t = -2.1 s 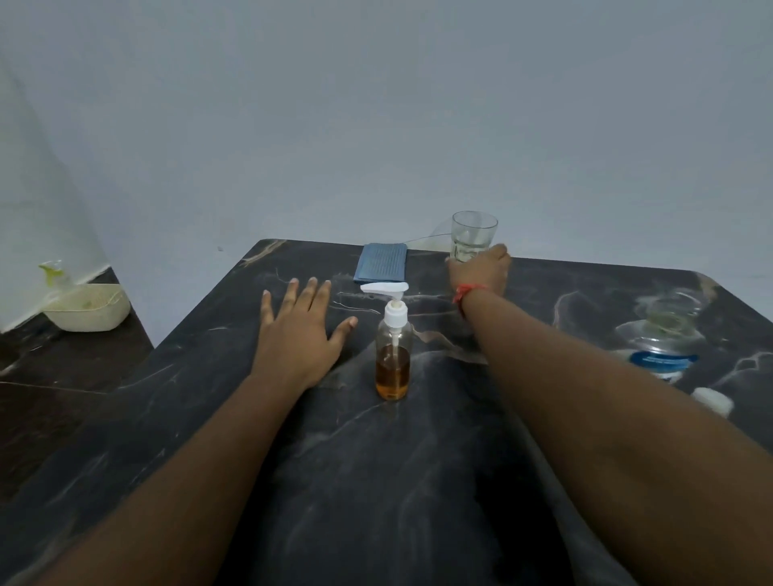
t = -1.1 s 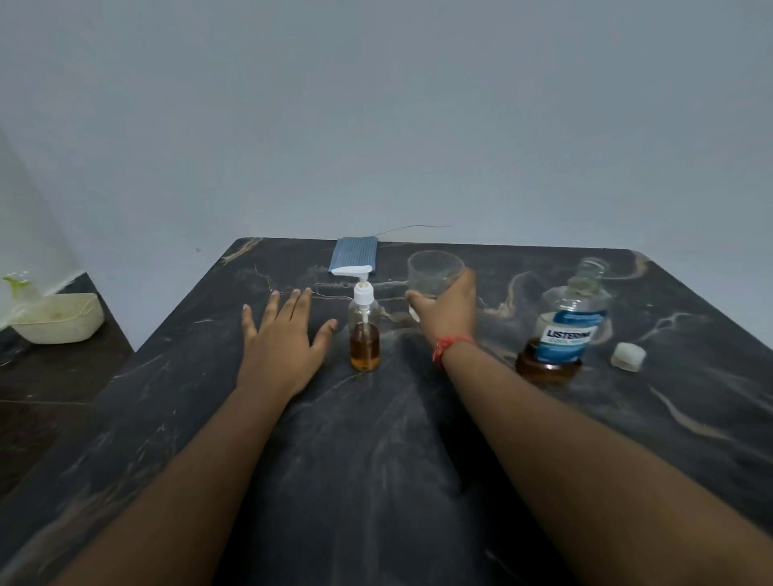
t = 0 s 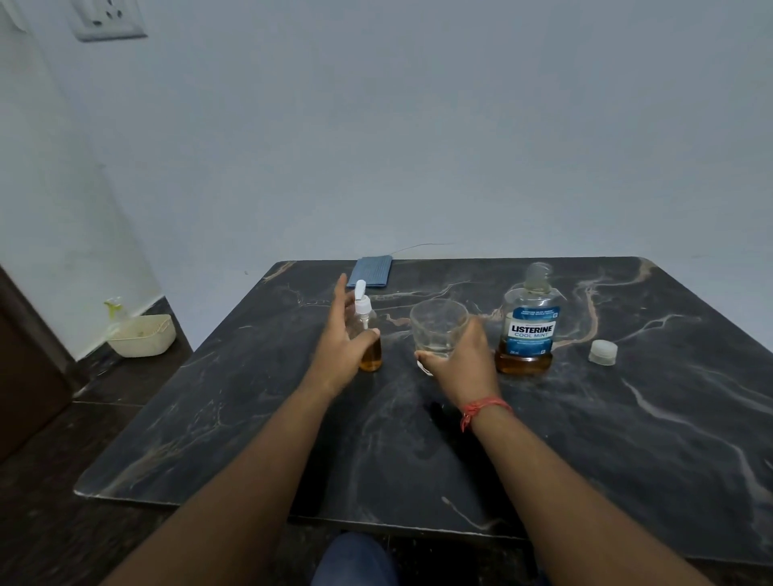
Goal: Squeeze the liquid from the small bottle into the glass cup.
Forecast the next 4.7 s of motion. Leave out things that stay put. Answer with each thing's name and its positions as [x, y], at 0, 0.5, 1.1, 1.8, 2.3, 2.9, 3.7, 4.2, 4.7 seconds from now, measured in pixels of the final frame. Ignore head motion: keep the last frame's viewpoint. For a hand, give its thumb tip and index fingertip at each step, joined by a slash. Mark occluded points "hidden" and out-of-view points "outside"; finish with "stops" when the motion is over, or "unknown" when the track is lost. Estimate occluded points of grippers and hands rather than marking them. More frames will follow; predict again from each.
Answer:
small clear pump bottle: [366, 332] [368, 336] [393, 343] [404, 338] [401, 338] [404, 338] [373, 335] [368, 340] [367, 340]
left hand: [375, 330]/[343, 273] [390, 329]/[360, 276] [395, 343]/[412, 293] [402, 338]/[422, 292] [397, 340]/[414, 294] [399, 342]/[415, 307] [397, 321]/[366, 290] [381, 354]/[363, 327] [387, 357]/[365, 321]

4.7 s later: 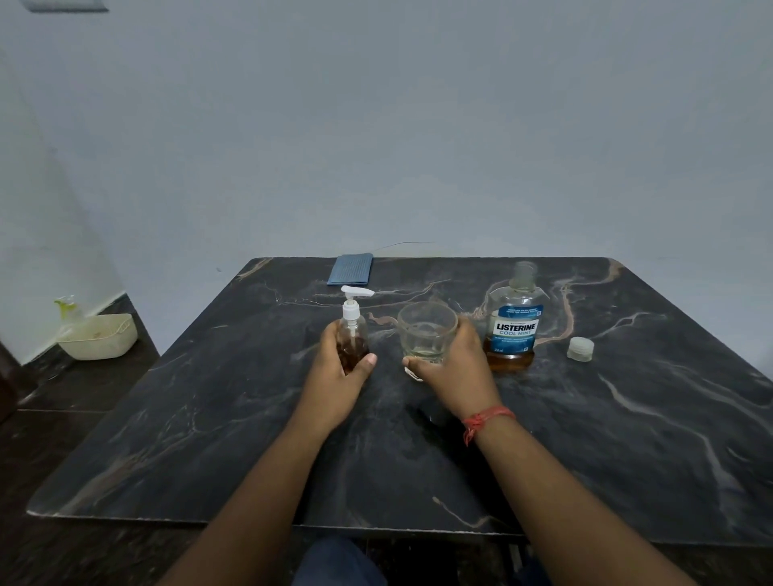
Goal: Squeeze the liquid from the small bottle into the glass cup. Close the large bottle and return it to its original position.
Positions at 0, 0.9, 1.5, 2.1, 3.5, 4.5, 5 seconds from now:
small clear pump bottle: [353, 340] [380, 264] [391, 240] [387, 238] [397, 243] stops
clear glass cup: [428, 335] [430, 267] [426, 244] [424, 242] [431, 246] stops
white bottle cap: [580, 349] [580, 349] [580, 349] [580, 349] [578, 347] [530, 262] [521, 274]
left hand: [373, 357]/[350, 319] [388, 286]/[380, 270] [397, 256]/[387, 243] [392, 253]/[376, 238] [506, 338]/[483, 294] [499, 337]/[500, 311] [499, 337]/[500, 311]
right hand: [402, 361]/[447, 318] [414, 283]/[444, 272] [413, 258]/[441, 247] [407, 265]/[445, 251] [593, 349]/[577, 328] [536, 267]/[525, 241] [529, 281]/[513, 257]

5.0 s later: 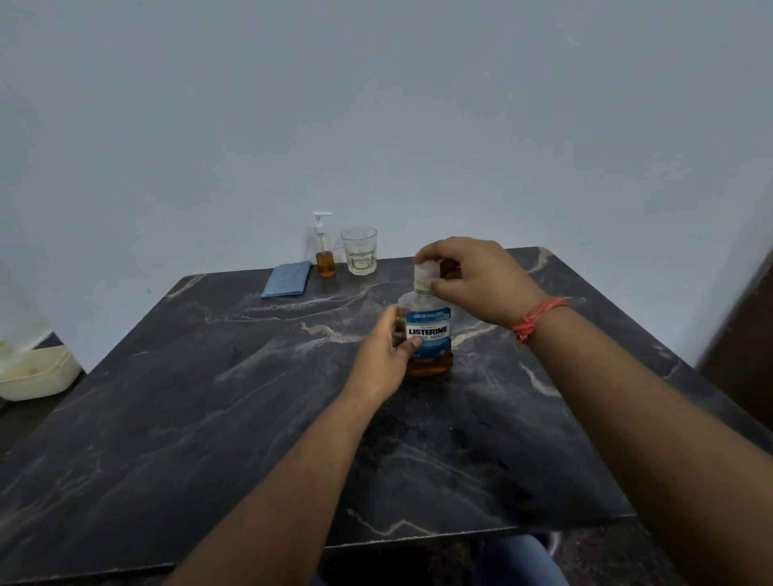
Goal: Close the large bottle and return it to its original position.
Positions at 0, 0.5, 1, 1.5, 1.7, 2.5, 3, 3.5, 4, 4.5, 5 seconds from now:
large Listerine bottle: [426, 327] [427, 328] [427, 330] [426, 330] [425, 329] [426, 329] [427, 326] [430, 286] [415, 238] [411, 229] [405, 231]
white bottle cap: [426, 274] [427, 273] [427, 275] [425, 277] [425, 277] [426, 278] [425, 278] [430, 244] [415, 205] [410, 198] [403, 198]
left hand: [418, 337]/[417, 311] [419, 335]/[417, 307] [419, 336]/[415, 308] [417, 337]/[415, 316] [417, 336]/[414, 314] [418, 339]/[415, 316] [369, 347]/[346, 305] [367, 325]/[346, 291] [370, 300]/[354, 284] [370, 300]/[356, 283] [357, 307]/[344, 290]
right hand: [432, 280]/[416, 257] [407, 284]/[432, 258] [405, 281]/[424, 262] [420, 282]/[413, 266] [412, 282]/[420, 265] [425, 315]/[441, 272] [390, 348]/[459, 315] [404, 304]/[446, 292] [396, 253]/[427, 244] [392, 245]/[422, 237] [371, 286]/[386, 268]

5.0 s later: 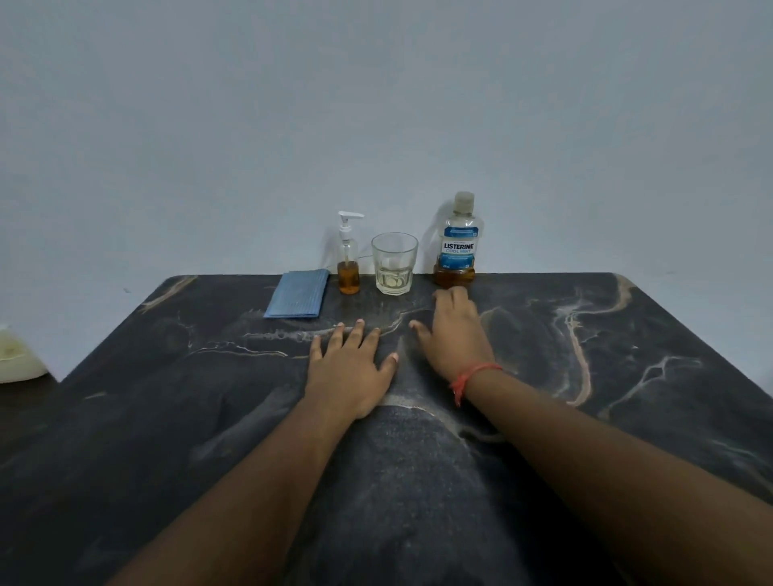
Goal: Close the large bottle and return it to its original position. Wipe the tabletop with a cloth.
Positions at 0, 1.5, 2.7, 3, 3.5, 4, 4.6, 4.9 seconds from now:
folded blue cloth: [297, 294] [289, 558] [326, 582] [401, 551] [404, 559] [453, 572] [460, 546] [490, 527]
left hand: [395, 350]/[377, 320] [233, 451]/[226, 406] [236, 494]/[232, 437] [238, 498]/[234, 439] [265, 511]/[259, 448] [264, 515]/[259, 452] [352, 531]/[337, 452] [358, 535]/[342, 458]
right hand: [414, 320]/[435, 296] outside/[304, 557] outside [454, 518]/[450, 487] outside/[313, 553] outside/[380, 540] outside/[418, 516] outside/[435, 508]

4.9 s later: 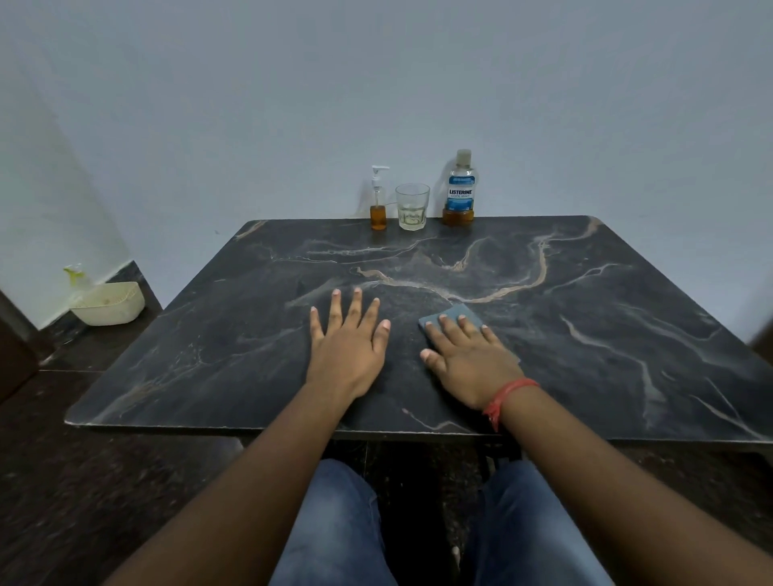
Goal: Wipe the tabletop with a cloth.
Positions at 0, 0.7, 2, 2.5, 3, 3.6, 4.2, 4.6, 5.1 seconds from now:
folded blue cloth: [457, 326] [468, 341] [479, 350] [540, 340] [522, 353] [552, 354] [594, 355] [626, 347] [595, 342]
left hand: [382, 320]/[373, 294] [387, 322]/[375, 296] [390, 335]/[378, 309] [389, 334]/[377, 309] [391, 335]/[378, 309] [390, 335]/[377, 310] [399, 342]/[401, 319] stops
right hand: [424, 350]/[426, 319] [437, 369]/[445, 333] [467, 377]/[460, 344] [516, 357]/[520, 327] [511, 376]/[506, 341] [535, 381]/[532, 344] [571, 375]/[573, 345] [608, 361]/[608, 336] [587, 360]/[583, 336]

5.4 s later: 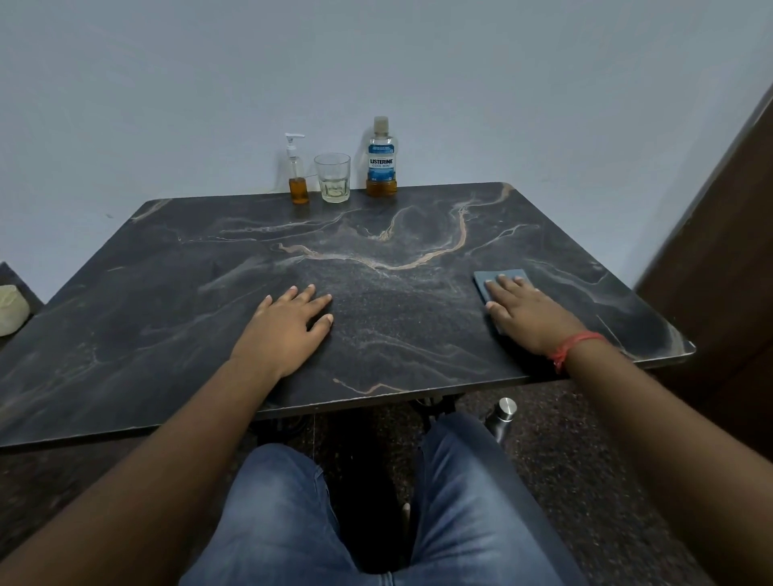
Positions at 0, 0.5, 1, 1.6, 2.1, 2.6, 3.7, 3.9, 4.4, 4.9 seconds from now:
folded blue cloth: [504, 288] [501, 264] [493, 255] [416, 263] [349, 274] [284, 309] [310, 281] [317, 282] [413, 263] [448, 272]
left hand: [326, 313]/[328, 291] [325, 313]/[327, 291] [326, 312]/[327, 289] [323, 310]/[318, 283] [263, 299]/[251, 275] [240, 297]/[227, 277] [241, 294]/[232, 276] [253, 297]/[242, 277] [324, 280]/[309, 257] [340, 283]/[322, 257]
right hand: [495, 303]/[493, 280] [484, 278]/[488, 260] [472, 266]/[479, 251] [401, 281]/[404, 257] [334, 291]/[338, 268] [275, 336]/[271, 302] [307, 300]/[305, 275] [310, 306]/[308, 280] [399, 280]/[403, 259] [437, 292]/[438, 269]

